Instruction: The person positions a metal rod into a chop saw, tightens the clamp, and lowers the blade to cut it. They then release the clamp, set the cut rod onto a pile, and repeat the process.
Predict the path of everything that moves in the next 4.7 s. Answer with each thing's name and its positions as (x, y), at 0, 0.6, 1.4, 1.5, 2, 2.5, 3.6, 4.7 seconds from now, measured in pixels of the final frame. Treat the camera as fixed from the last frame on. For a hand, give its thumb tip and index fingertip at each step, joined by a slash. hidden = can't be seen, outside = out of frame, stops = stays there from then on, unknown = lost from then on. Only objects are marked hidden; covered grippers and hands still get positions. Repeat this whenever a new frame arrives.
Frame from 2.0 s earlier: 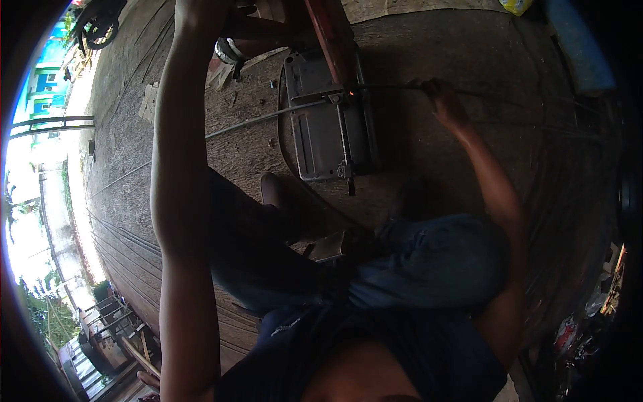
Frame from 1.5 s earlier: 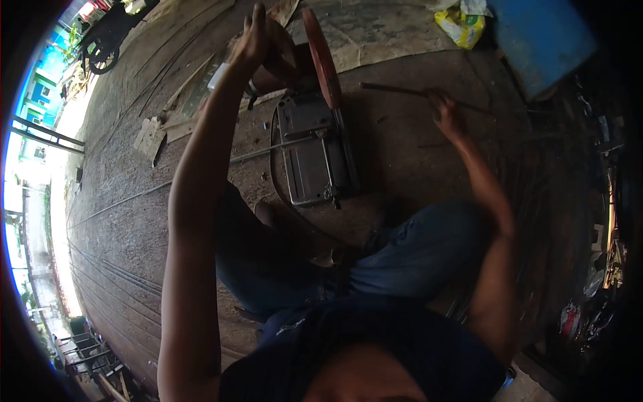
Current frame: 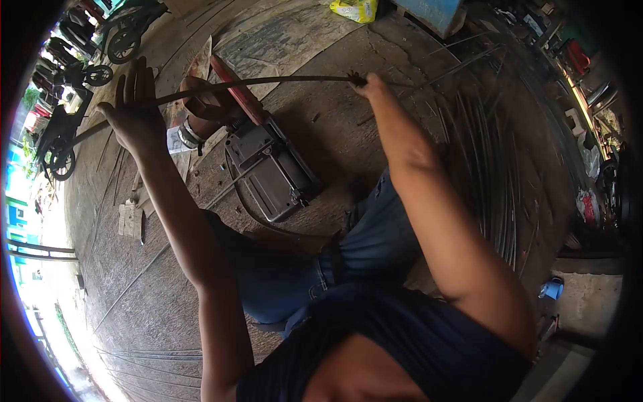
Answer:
cut steel rod: (291, 78) (209, 96) (259, 62) (266, 54) (260, 55) (266, 17) (498, 228) hidden
left hand: (95, 108)/(123, 70) (98, 154)/(105, 128) (121, 168)/(112, 159) (116, 173)/(109, 162) (105, 188)/(105, 170) (92, 91)/(101, 73) (504, 113)/(496, 116) (161, 28)/(177, 26)
right hand: (370, 74)/(353, 76) (390, 37)/(376, 36) (355, 16)/(348, 17) (337, 14)/(331, 16) (309, 15)/(305, 21) (448, 18)/(438, 18) (482, 317)/(482, 312) (445, 35)/(426, 37)

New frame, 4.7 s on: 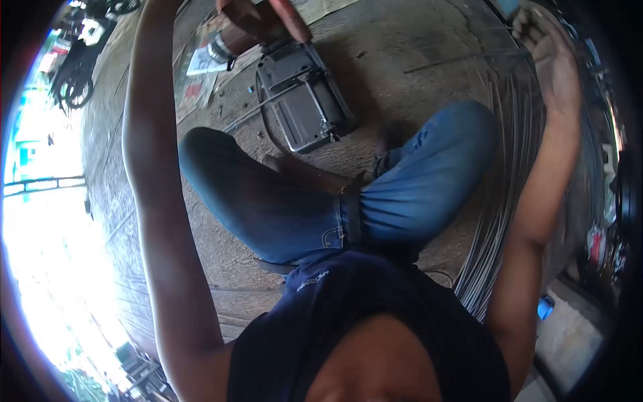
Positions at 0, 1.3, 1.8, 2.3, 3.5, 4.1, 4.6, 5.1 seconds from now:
cut steel rod: (231, 127) (231, 127) (231, 127) (231, 127) (231, 125) (241, 117) (248, 97) (231, 108)
metal screw clamp with handle: (333, 136) hidden hidden (335, 140) (337, 151) (339, 147) stops

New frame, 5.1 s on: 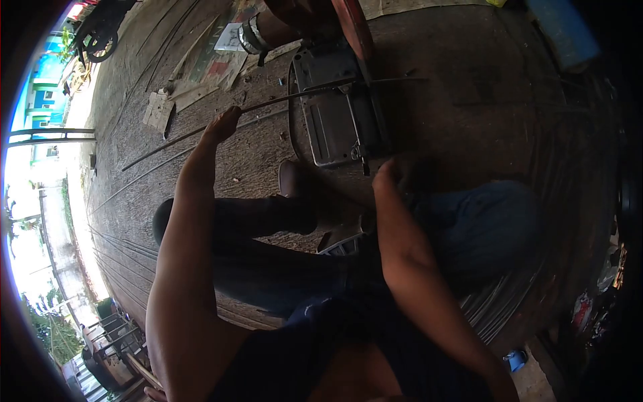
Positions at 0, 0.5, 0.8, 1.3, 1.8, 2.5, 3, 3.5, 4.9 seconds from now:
cut steel rod: (256, 107) (192, 119) (163, 123) (119, 187) (49, 249) hidden hidden hidden hidden
left hand: (234, 116)/(238, 113) (167, 130)/(171, 127) (149, 133)/(154, 127) (110, 198)/(111, 191) (61, 223)/(61, 220) unknown
right hand: (394, 155)/(389, 162) (370, 157)/(373, 163) (377, 155)/(382, 155) (380, 154)/(386, 154) (175, 190)/(186, 178) unknown

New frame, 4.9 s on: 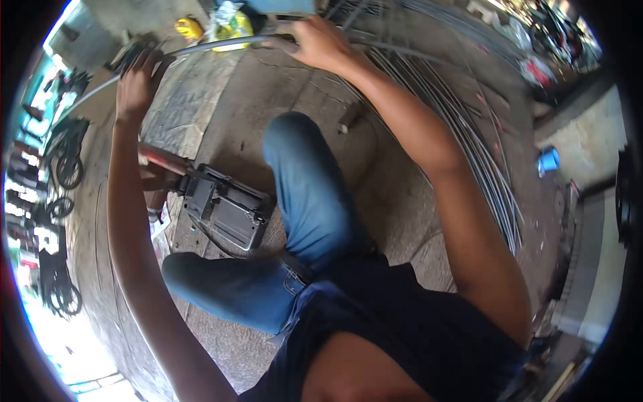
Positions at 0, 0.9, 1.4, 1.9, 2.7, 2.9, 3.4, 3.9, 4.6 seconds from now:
cut steel rod: (241, 40) (465, 151) hidden hidden hidden hidden hidden hidden hidden
long steel rod: (146, 383) (146, 383) (146, 383) (146, 383) (146, 383) (146, 383) (164, 278) (163, 276) (160, 259)
left hand: (165, 60)/(160, 53) (383, 82)/(381, 64) (282, 56)/(274, 41) (123, 123)/(116, 117) (187, 281)/(185, 278) (199, 278)/(193, 272) (190, 279)/(191, 276) (192, 273)/(192, 271) (199, 258)/(194, 254)
right hand: (266, 49)/(280, 33) (482, 168)/(484, 174) (381, 79)/(383, 77) (205, 71)/(211, 70) (177, 78)/(179, 75) (215, 73)/(219, 72) (232, 79)/(237, 76) (231, 79)/(238, 74) (234, 88)/(240, 84)

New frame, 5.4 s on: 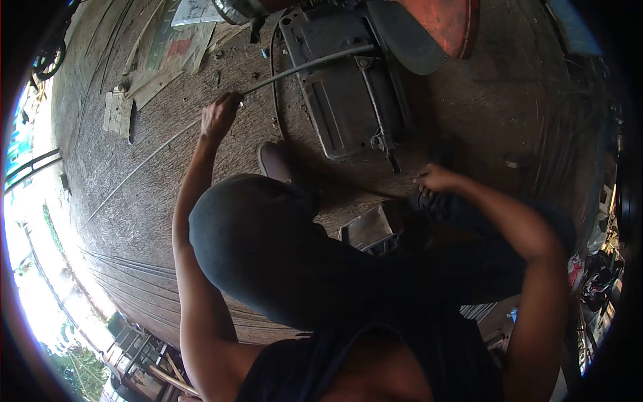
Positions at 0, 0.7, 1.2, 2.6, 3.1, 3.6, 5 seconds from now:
long steel rod: (196, 122) (216, 118) (212, 117) (207, 120) (212, 121) (211, 112) (226, 108)
left hand: (237, 101)/(240, 97) (259, 91)/(262, 88) (252, 83)/(256, 77) (258, 89)/(259, 84) (261, 92)/(262, 86) (257, 86)/(260, 80) (259, 85)/(258, 81)
right hand: (412, 181)/(416, 186) (407, 166)/(409, 177) (394, 151)/(391, 151) (342, 87)/(347, 58) (344, 93)/(349, 61) (344, 94)/(352, 62) (366, 85)/(378, 77)

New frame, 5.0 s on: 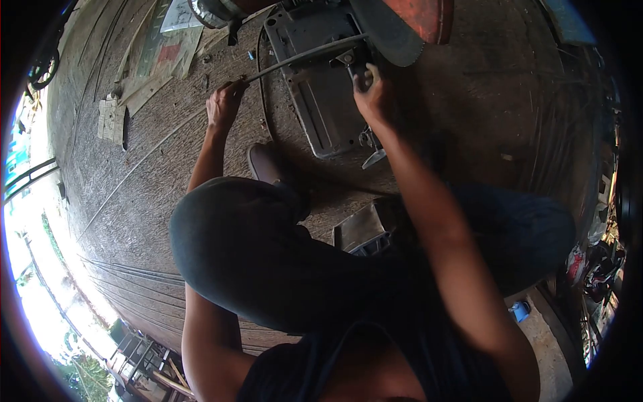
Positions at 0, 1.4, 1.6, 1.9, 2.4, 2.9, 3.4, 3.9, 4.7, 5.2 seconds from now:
long steel rod: (201, 111) (211, 117) (210, 118) (197, 125) (208, 118) (245, 96) (251, 94) (304, 72) (298, 74) (295, 72)
left hand: (244, 87)/(244, 82) (257, 95)/(251, 90) (255, 95)/(248, 89) (237, 107)/(234, 101) (273, 81)/(269, 59) (205, 110)/(196, 97) (123, 158)/(114, 145) (238, 99)/(228, 84) (245, 113)/(229, 92) (247, 104)/(236, 86)
right hand: (351, 82)/(364, 73) (368, 81)/(380, 73) (394, 77)/(397, 73) (391, 66)/(393, 57) (429, 52)/(438, 41) (386, 50)/(382, 43) (515, 43)/(510, 33) (398, 55)/(401, 46) (439, 46)/(438, 34) (429, 43)/(430, 40)

